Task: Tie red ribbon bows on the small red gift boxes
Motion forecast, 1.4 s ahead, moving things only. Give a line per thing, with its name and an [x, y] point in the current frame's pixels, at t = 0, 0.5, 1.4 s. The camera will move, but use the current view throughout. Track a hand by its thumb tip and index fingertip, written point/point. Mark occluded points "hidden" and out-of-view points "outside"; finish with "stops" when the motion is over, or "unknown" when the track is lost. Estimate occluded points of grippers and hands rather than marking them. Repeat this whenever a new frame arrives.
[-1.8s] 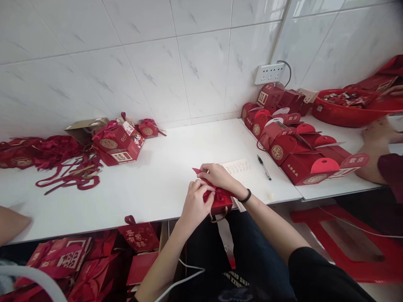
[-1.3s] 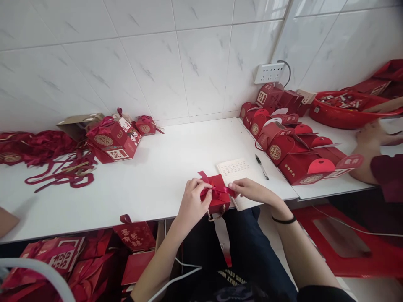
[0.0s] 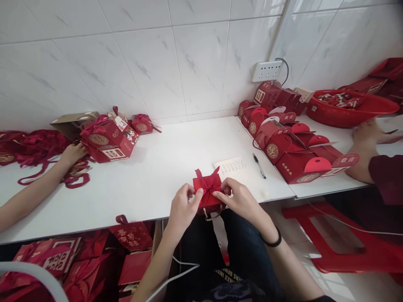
left hand: [200, 189]/[195, 197] [200, 188]/[193, 198] [199, 196]/[190, 182]
right hand: [215, 192]/[226, 196] [220, 183]/[227, 193] [226, 183]/[222, 174]

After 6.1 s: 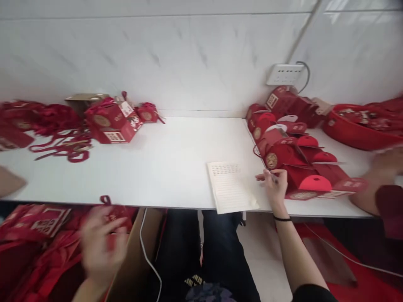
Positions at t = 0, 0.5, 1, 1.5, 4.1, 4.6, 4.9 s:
red gift box with crimson ribbon bow: [104, 115] [104, 115] hidden hidden [101, 118] [188, 187] [191, 188]
clear pen with black cap: [271, 176] [238, 165] [233, 162] [233, 163] [239, 168] [236, 166] [242, 164]
left hand: [151, 218]/[150, 218] [251, 243]/[256, 235] [246, 235]/[255, 232] [225, 234]/[228, 233] [109, 117]/[75, 109] [180, 199]/[168, 165] [171, 206]/[169, 171]
right hand: [266, 168]/[272, 173] [222, 162]/[228, 167] [222, 167]/[230, 173] [224, 169]/[230, 174] [233, 161]/[234, 166] [236, 161]/[237, 161] [247, 164]/[241, 157]

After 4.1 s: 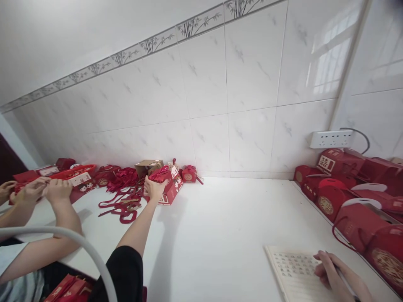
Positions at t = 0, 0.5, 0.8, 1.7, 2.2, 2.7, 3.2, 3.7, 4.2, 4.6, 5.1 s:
red gift box with crimson ribbon bow: [159, 179] [252, 301] outside [265, 297] outside outside outside outside outside outside outside
clear pen with black cap: [343, 279] [336, 276] [347, 274] [378, 300] stops
left hand: [167, 180]/[148, 175] outside/[221, 245] outside/[224, 257] [254, 284]/[254, 287] [255, 285]/[255, 287] [257, 287]/[260, 287] [264, 292]/[266, 294] [264, 290]/[261, 292] [265, 291]/[263, 295] [258, 284]/[258, 278] [242, 275]/[241, 282]
right hand: [317, 255]/[318, 263] [322, 257]/[320, 253] [346, 266]/[327, 248] outside outside [285, 301]/[283, 301] [280, 273]/[280, 281] outside outside outside [277, 282]/outside

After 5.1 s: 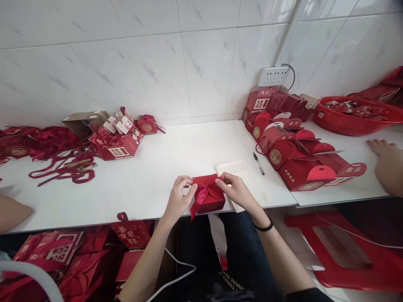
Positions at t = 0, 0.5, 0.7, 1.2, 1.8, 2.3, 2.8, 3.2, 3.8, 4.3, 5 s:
right hand: [216, 179]/[222, 188] [216, 179]/[216, 177] [204, 187]/[202, 185] [202, 185]/[202, 186] [206, 183]/[206, 187] [206, 181]/[205, 184] [204, 185]/[205, 189] [204, 185]/[204, 188] [203, 183]/[205, 186] [202, 185]/[202, 187] [203, 187]/[203, 187]

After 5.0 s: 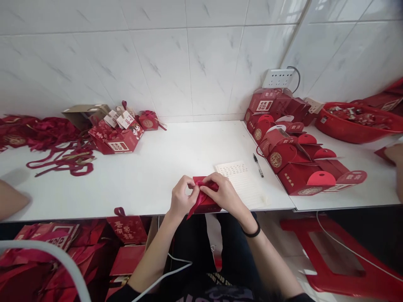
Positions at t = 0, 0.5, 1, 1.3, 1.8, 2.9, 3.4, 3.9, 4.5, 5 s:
red gift box with crimson ribbon bow: [205, 194] [204, 195] [207, 195] [206, 195] [209, 194] [210, 194] [212, 193] [214, 194] [215, 194] [223, 195]
left hand: [195, 184]/[194, 188] [198, 193]/[196, 194] [199, 181]/[196, 188] [197, 182]/[193, 193] [196, 185]/[191, 197] [209, 189]/[208, 191] [210, 188]/[210, 189] [212, 189]/[213, 190] [212, 188]/[213, 190] [220, 188]/[221, 190]
right hand: [202, 186]/[202, 187] [202, 185]/[203, 189] [223, 176]/[222, 177] [216, 182]/[223, 191] [220, 178]/[223, 189] [224, 201]/[229, 214] [217, 226]/[220, 232] [197, 213]/[198, 228] [197, 217]/[201, 231] [205, 218]/[213, 231]

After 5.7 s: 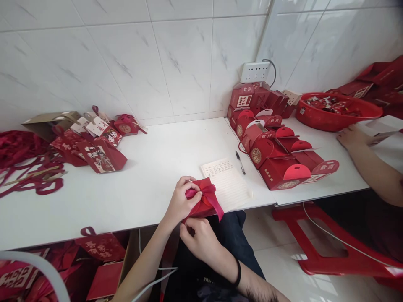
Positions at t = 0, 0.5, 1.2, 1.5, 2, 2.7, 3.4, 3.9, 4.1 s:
red gift box with crimson ribbon bow: [201, 198] [203, 199] [205, 199] [202, 200] [202, 198] [207, 199] [214, 202] [139, 290] outside
left hand: [199, 191]/[200, 193] [202, 192]/[202, 193] [204, 191]/[204, 193] [198, 191]/[195, 180] [191, 188]/[188, 199] [193, 188]/[190, 201] [198, 193]/[196, 197] outside unknown
right hand: [182, 225]/[191, 236] [184, 227]/[195, 237] [219, 210]/[227, 224] [232, 192]/[236, 198] [212, 184]/[222, 195] [217, 184]/[225, 194] [219, 213]/[216, 175] [159, 293]/[157, 236] outside

